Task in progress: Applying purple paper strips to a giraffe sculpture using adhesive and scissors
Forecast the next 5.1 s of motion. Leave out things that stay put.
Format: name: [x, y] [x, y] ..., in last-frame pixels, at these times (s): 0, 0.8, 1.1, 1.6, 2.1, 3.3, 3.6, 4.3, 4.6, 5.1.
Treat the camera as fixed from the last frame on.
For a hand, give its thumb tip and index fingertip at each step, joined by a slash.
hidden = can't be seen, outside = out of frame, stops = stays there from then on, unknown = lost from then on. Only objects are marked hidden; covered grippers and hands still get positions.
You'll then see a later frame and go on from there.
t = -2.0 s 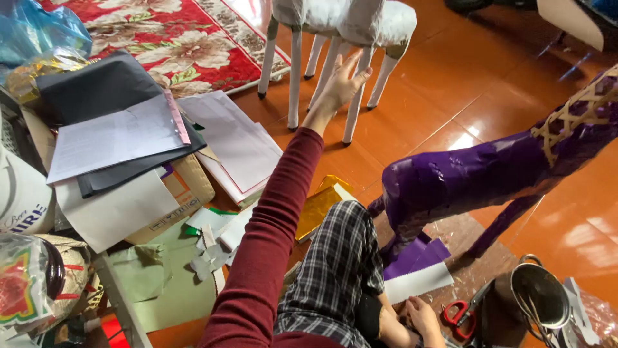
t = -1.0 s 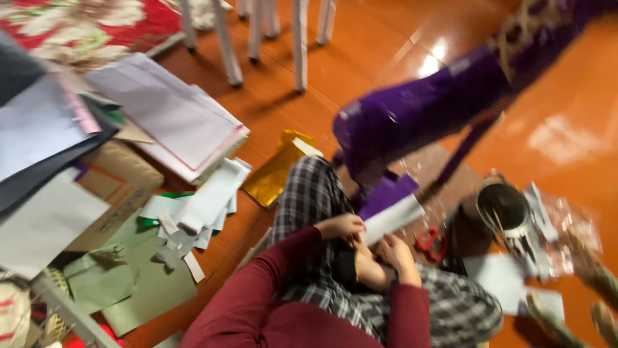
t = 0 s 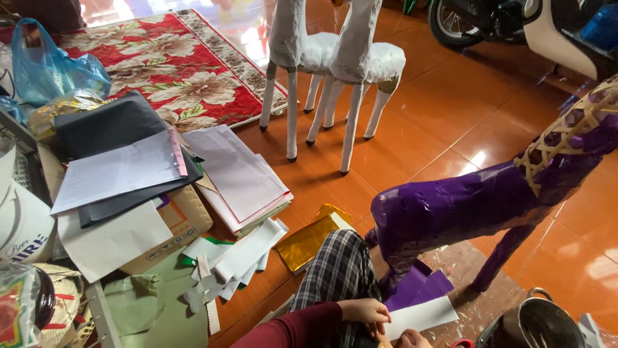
white serrated paper strip: [421, 317] [421, 317] [421, 317] [421, 317] [421, 317] [421, 317] [418, 313] [420, 315] [423, 312] [436, 311]
left hand: [386, 321]/[391, 326] [385, 320]/[389, 325] [384, 320]/[388, 325] [386, 319]/[390, 325] [384, 320]/[389, 325] [384, 317]/[388, 322] [385, 317]/[389, 323] [395, 322]/[401, 321] [392, 317]/[397, 310] [405, 323]/[406, 307]
right hand: [401, 334]/[402, 329] [402, 338]/[403, 333] [401, 338]/[402, 333] [402, 337]/[404, 333] [445, 328]/[439, 322] [412, 334]/[413, 330] [410, 337]/[412, 332] [410, 341]/[413, 336] [414, 334]/[418, 331] [420, 320]/[423, 319]

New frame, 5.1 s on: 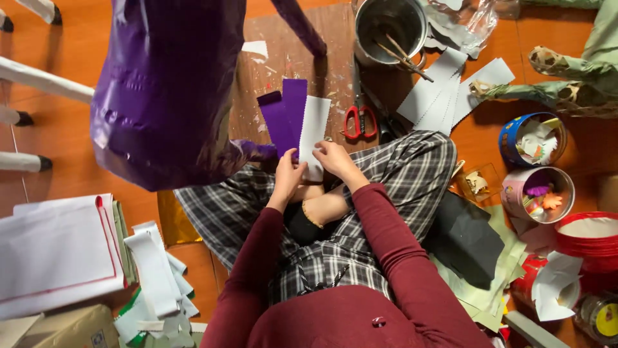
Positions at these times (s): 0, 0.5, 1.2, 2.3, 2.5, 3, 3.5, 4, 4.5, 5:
white serrated paper strip: [314, 133] [311, 125] [304, 141] [300, 146] [301, 145] [297, 147] [294, 145] [284, 150] stops
stack of white paper strips: [446, 94] [446, 94] [446, 94] [446, 94] [446, 94] [446, 94] [446, 94] [446, 94] [435, 102] [419, 99]
left hand: [308, 165]/[298, 151] [302, 167]/[301, 148] [308, 193]/[306, 189] [308, 196]/[306, 197] [310, 193]/[305, 197] [307, 194]/[302, 198] [297, 191]/[300, 178] [290, 186]/[291, 176] stops
right hand: [312, 154]/[314, 147] [310, 151]/[315, 135] [310, 162]/[307, 155] [317, 168]/[314, 154] [356, 145]/[352, 129] unknown

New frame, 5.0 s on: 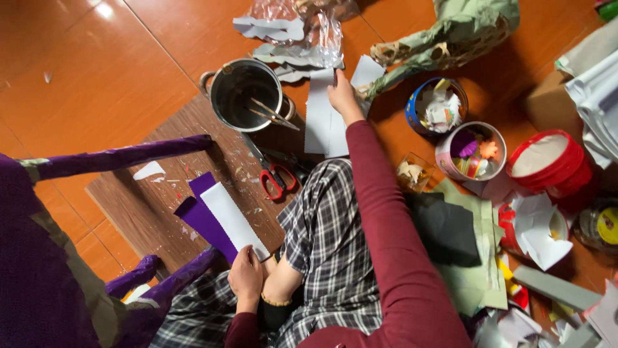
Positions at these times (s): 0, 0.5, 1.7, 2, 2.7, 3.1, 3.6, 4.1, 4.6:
stack of white paper strips: [331, 111] [328, 119] [331, 148] [331, 148] [331, 148] [331, 148] hidden hidden hidden
long folded purple strip with white back: hidden hidden [258, 265] [217, 340] outside outside outside outside outside
left hand: [253, 253]/[249, 247] [257, 254]/[253, 248] [241, 304]/[227, 263] outside/[230, 323] [200, 347]/[197, 343] outside/[193, 343] outside outside outside
right hand: [330, 86]/[337, 69] [321, 94]/[339, 65] [260, 275]/[256, 232] [209, 308]/[197, 275] outside/[186, 347] outside/[193, 346] outside/[191, 343] outside [222, 345]/[200, 333]

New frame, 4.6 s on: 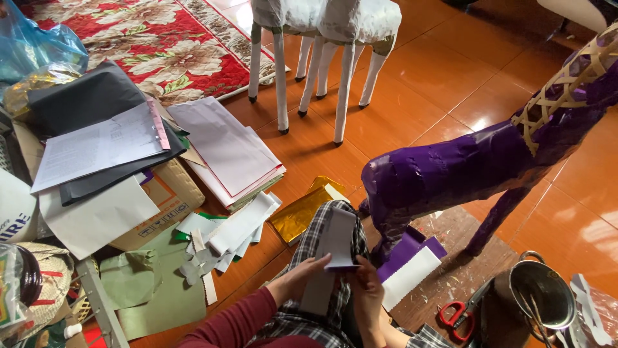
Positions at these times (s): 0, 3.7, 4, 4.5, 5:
long folded purple strip with white back: [333, 253] [357, 290] [359, 258] [368, 237] [363, 242]
left hand: [327, 255]/[334, 269] [316, 199]/[340, 194] [365, 231]/[377, 199] [359, 228]/[375, 208] [349, 226]/[370, 214]
right hand: [348, 277]/[358, 259] [476, 341]/[473, 313] [424, 302]/[430, 280] [385, 244]/[405, 223] [378, 229]/[401, 211]

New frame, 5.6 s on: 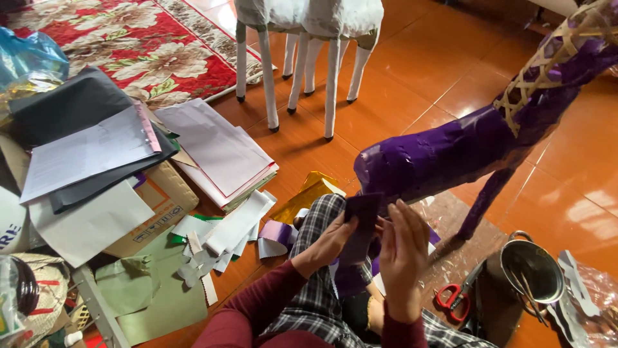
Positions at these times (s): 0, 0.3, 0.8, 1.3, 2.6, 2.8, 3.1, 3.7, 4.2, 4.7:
red-handled scissors: [458, 296] [458, 296] [458, 296] hidden [462, 285] [456, 274] [413, 315] [395, 295] [355, 270] [345, 265]
long folded purple strip with white back: [358, 235] [361, 248] [397, 236] [430, 226] [394, 266] [390, 255] [370, 244] [366, 244] [323, 158] [300, 166]
left hand: [357, 220]/[372, 211] [367, 236]/[380, 224] [372, 269]/[387, 264] [399, 236]/[417, 271] [382, 271]/[382, 267] [374, 255]/[378, 255] [355, 241]/[365, 242] [346, 244]/[351, 257] [317, 165]/[334, 156] [305, 172]/[315, 158]
right hand: [382, 222]/[388, 207] [378, 222]/[376, 208] [447, 213]/[448, 205] [483, 262]/[490, 258] [449, 295]/[476, 286] [436, 284]/[467, 281] [419, 323]/[396, 307] [417, 305]/[383, 302] [369, 279]/[335, 281] [368, 266]/[328, 264]

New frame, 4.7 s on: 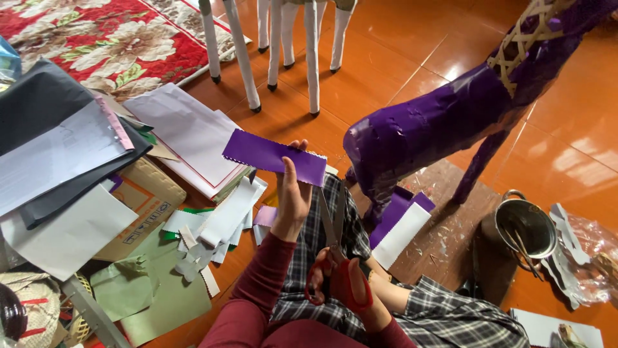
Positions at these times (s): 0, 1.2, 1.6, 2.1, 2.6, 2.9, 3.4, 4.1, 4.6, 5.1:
red-handled scissors: [336, 257] [473, 263] [483, 276] [505, 310] stops
long folded purple strip with white back: [275, 158] [346, 265] [361, 258] [423, 264] [455, 266] stops
short white-backed purple paper piece: hidden hidden hidden hidden hidden hidden [401, 225] [402, 241] [401, 240] [405, 230]
thin wooden glue brush: [542, 242] [542, 242] [542, 242] [542, 242] [542, 242] [541, 248] [502, 245] [447, 230] [442, 234] [435, 266]
left hand: [285, 161]/[296, 143] [350, 256]/[356, 268] [359, 252]/[372, 247] [410, 279]/[408, 269] [398, 274]/[406, 272] [404, 272]/[413, 269] [389, 241]/[397, 226] [388, 265]/[394, 248] [373, 253]/[391, 249] [375, 244]/[395, 239]
right hand: [360, 255]/[319, 256] [469, 282]/[478, 267] [462, 272]/[474, 267] [430, 267]/[443, 252] [489, 255]/[488, 253] [518, 266]/[516, 266] [475, 266]/[476, 264] [439, 263]/[435, 256] [443, 270]/[436, 262] [448, 290]/[441, 282]

